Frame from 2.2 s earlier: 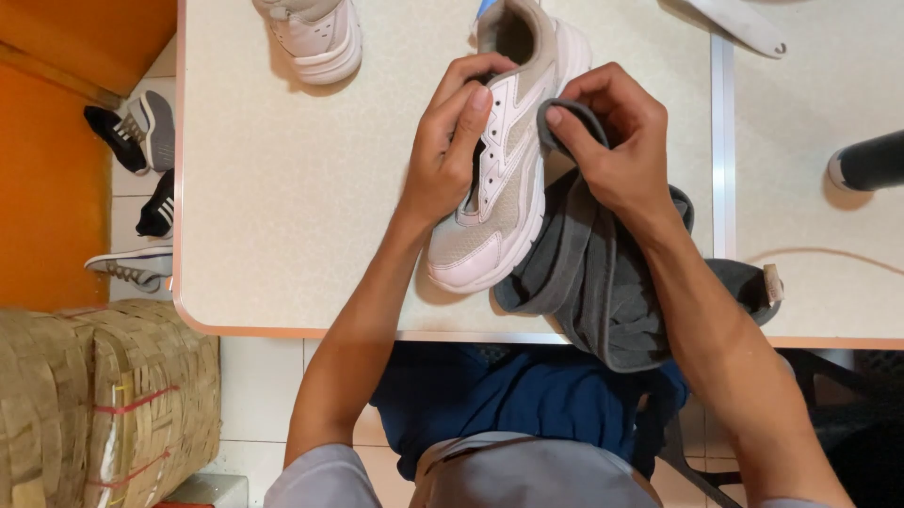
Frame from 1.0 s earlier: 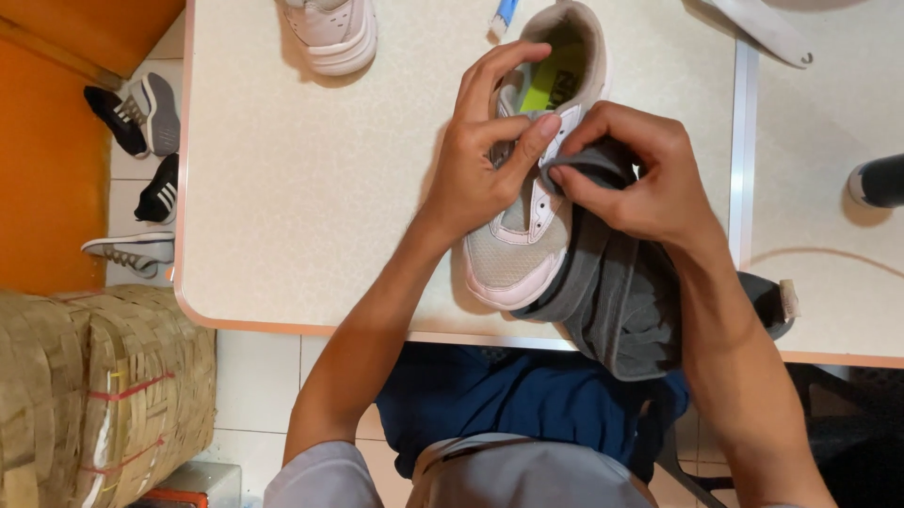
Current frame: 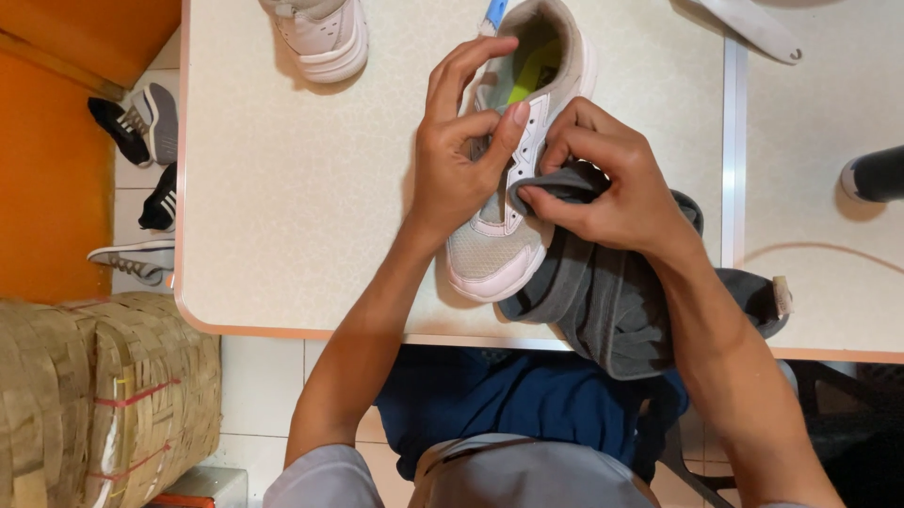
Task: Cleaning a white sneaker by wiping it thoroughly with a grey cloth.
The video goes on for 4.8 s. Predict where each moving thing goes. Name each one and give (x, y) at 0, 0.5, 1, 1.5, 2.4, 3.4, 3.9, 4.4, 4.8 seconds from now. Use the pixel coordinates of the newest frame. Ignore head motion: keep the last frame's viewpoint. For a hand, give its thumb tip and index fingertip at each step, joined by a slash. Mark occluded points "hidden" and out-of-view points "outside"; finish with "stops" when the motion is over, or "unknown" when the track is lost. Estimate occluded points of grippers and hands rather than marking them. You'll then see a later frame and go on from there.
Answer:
white sneaker with beige mesh: (523, 152) (523, 151) (528, 150) (507, 140) (510, 143) (500, 131) (508, 135) (516, 142) (524, 147)
left hand: (515, 102)/(510, 152) (535, 127)/(533, 181) (542, 128)/(537, 174) (490, 93)/(488, 146) (509, 104)/(509, 153) (472, 81)/(465, 119) (495, 96)/(475, 140) (486, 93)/(477, 136) (502, 104)/(489, 149)
right hand: (522, 193)/(545, 181) (514, 197)/(551, 194) (522, 191)/(579, 200) (562, 126)/(619, 160) (519, 166)/(528, 155) (539, 145)/(544, 131) (523, 176)/(531, 165) (537, 139)/(545, 131) (578, 101)/(582, 97)

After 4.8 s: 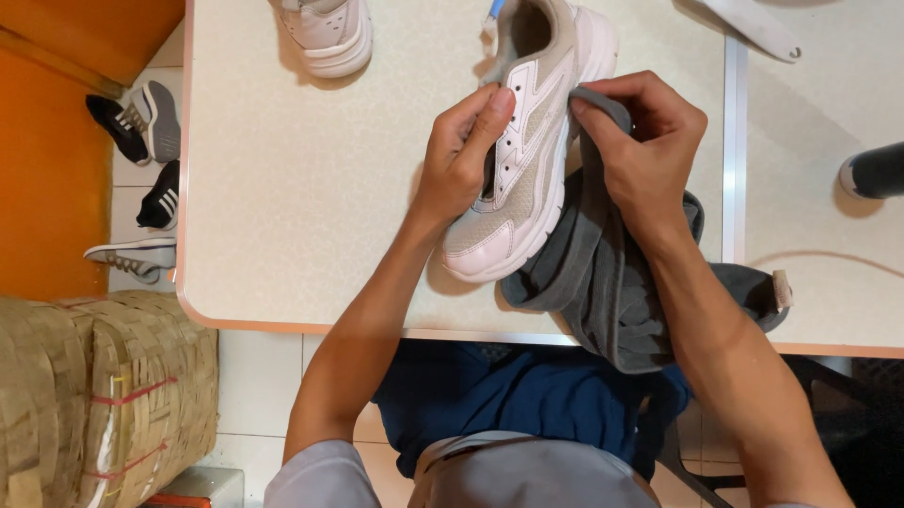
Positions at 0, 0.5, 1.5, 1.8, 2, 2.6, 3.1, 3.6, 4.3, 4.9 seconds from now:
white sneaker with beige mesh: (528, 141) (525, 135) (525, 134) (526, 137) (530, 139) (521, 136) (520, 136) (516, 132) (519, 132) (511, 130)
dark grey cloth: (605, 261) (607, 274) (615, 286) (605, 264) stops
left hand: (507, 97)/(493, 142) (503, 94)/(489, 140) (499, 87)/(477, 134) (504, 92)/(489, 139) (512, 98)/(494, 143) (502, 89)/(485, 137) (498, 88)/(487, 134) (486, 82)/(474, 129) (487, 79)/(473, 129) (474, 76)/(464, 125)
right hand: (580, 96)/(584, 93) (533, 166)/(538, 164) (533, 222)/(521, 220) (576, 142)/(574, 133) (596, 111)/(591, 106) (565, 105)/(571, 101) (563, 115)/(567, 106) (556, 132)/(556, 124) (587, 129)/(553, 110) (560, 130)/(543, 111)

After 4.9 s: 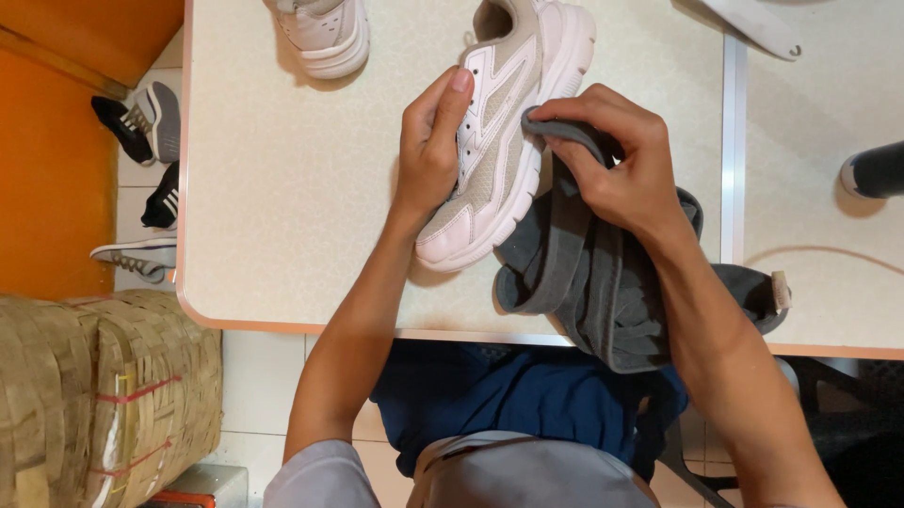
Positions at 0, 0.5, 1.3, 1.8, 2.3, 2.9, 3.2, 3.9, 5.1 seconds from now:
white sneaker with beige mesh: (501, 131) (506, 135) (512, 130) (481, 117) (491, 119) (489, 114) (483, 113) (484, 104) (459, 83)
dark grey cloth: (600, 262) (599, 266) (609, 293) (613, 298) (615, 301) (609, 285) (608, 291) (595, 281) (585, 270)
left hand: (463, 78)/(455, 127) (470, 81)/(461, 130) (475, 82)/(467, 131) (435, 74)/(434, 123) (450, 82)/(450, 127) (445, 79)/(452, 118) (436, 76)/(442, 119) (423, 54)/(413, 59) (379, 60)/(416, 33)
right hand: (552, 131)/(535, 112) (556, 137)/(534, 126) (519, 224)/(497, 224) (502, 240)/(485, 231) (504, 249)/(486, 245) (528, 210)/(546, 207) (504, 261)/(495, 244) (533, 212)/(540, 213) (539, 170)/(548, 171)

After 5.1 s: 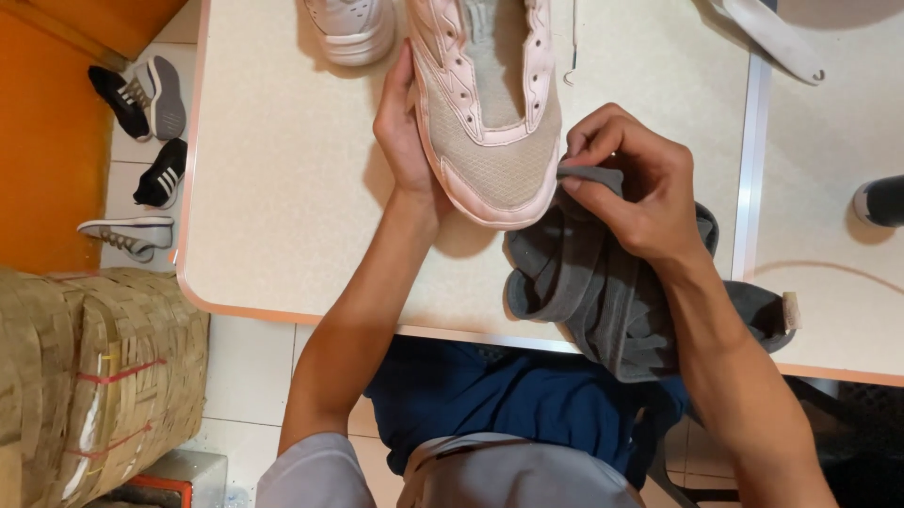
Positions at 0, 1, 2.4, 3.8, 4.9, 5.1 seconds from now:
white sneaker with beige mesh: (487, 82) (439, 68) (456, 64) (510, 60) (654, 75) (650, 72)
dark grey cloth: (605, 279) (602, 280) (605, 281) (610, 291) (630, 275) (624, 278)
left hand: (409, 52)/(448, 28) (370, 77)/(332, 23) (375, 66)/(359, 13) (470, 87)/(450, 49) (619, 221)/(557, 81) (620, 219)/(554, 77)
right hand: (564, 176)/(574, 177) (555, 178)/(584, 183) (565, 164)/(564, 159) (538, 198)/(534, 191) (704, 128)/(734, 144) (683, 142)/(721, 157)

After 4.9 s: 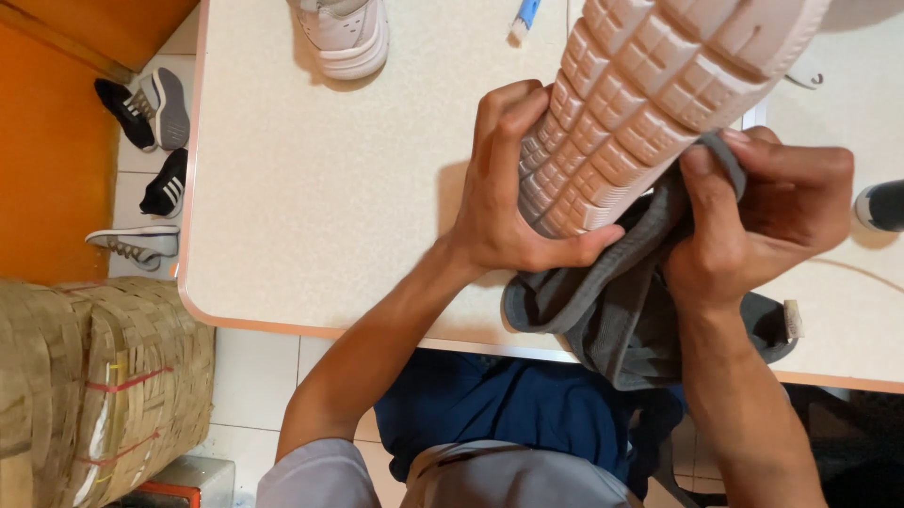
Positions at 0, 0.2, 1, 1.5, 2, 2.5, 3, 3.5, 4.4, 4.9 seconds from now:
white sneaker with beige mesh: (643, 92) (639, 88) (564, 83) (509, 105) (561, 221) (558, 264) (557, 269) (438, 131) (497, 48) (539, 71)
dark grey cloth: (624, 289) (619, 293) (596, 282) (597, 284) (632, 342) (631, 349) (628, 352) (610, 276) (596, 288) (600, 278)
left hand: (612, 236)/(546, 99) (613, 233)/(543, 95) (532, 157)/(490, 50) (454, 98)/(491, 75) (470, 159)/(517, 157) (508, 237)/(584, 202) (544, 256)/(609, 180) (362, 74)/(379, 22) (520, 124)/(473, 68) (548, 144)/(438, 95)
right hand: (696, 142)/(727, 158) (676, 156)/(713, 171) (626, 145)/(647, 144) (654, 143)/(664, 136) (703, 142)/(705, 145) (684, 135)/(696, 136) (670, 127)/(680, 132) (665, 121)/(674, 124) (590, 171)/(611, 158) (612, 150)/(634, 146)

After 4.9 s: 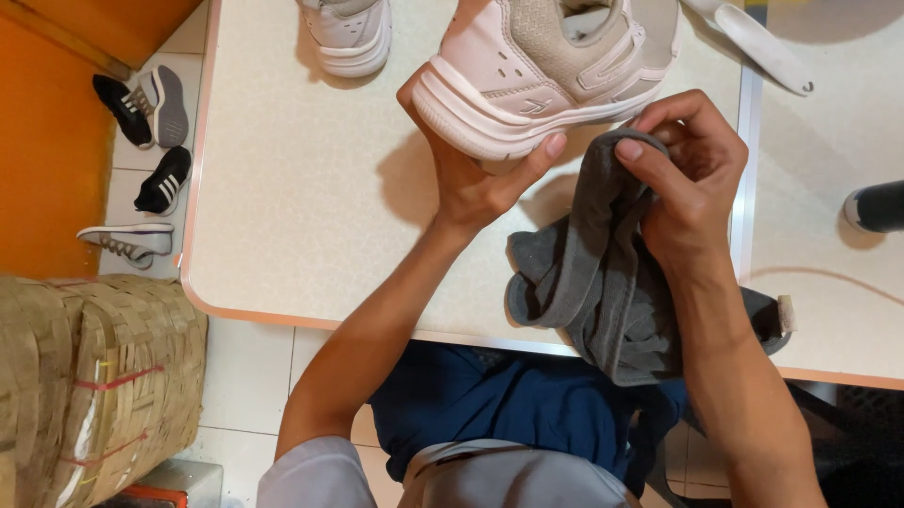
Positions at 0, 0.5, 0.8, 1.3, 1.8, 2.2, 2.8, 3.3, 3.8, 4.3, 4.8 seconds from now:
white sneaker with beige mesh: (551, 63) (572, 86) (572, 90) (566, 79) (560, 57) (567, 75) (548, 65) (528, 54) (490, 71) (492, 67) (478, 74)
left hand: (557, 136)/(452, 85) (583, 167)/(488, 98) (574, 176)/(495, 96) (562, 155)/(471, 81) (522, 122)/(509, 74) (549, 145)/(471, 89) (523, 139)/(473, 62) (449, 116)/(439, 113) (363, 74)/(368, 37) (422, 83)/(442, 33) (464, 128)/(472, 91)
right hand: (618, 143)/(639, 140) (599, 139)/(620, 139) (601, 145)/(629, 138) (601, 132)/(626, 135) (614, 130)/(631, 124) (604, 133)/(614, 132) (619, 124)/(638, 122) (680, 103)/(697, 109) (690, 114)/(707, 115) (679, 127)/(686, 128) (614, 129)/(639, 128)

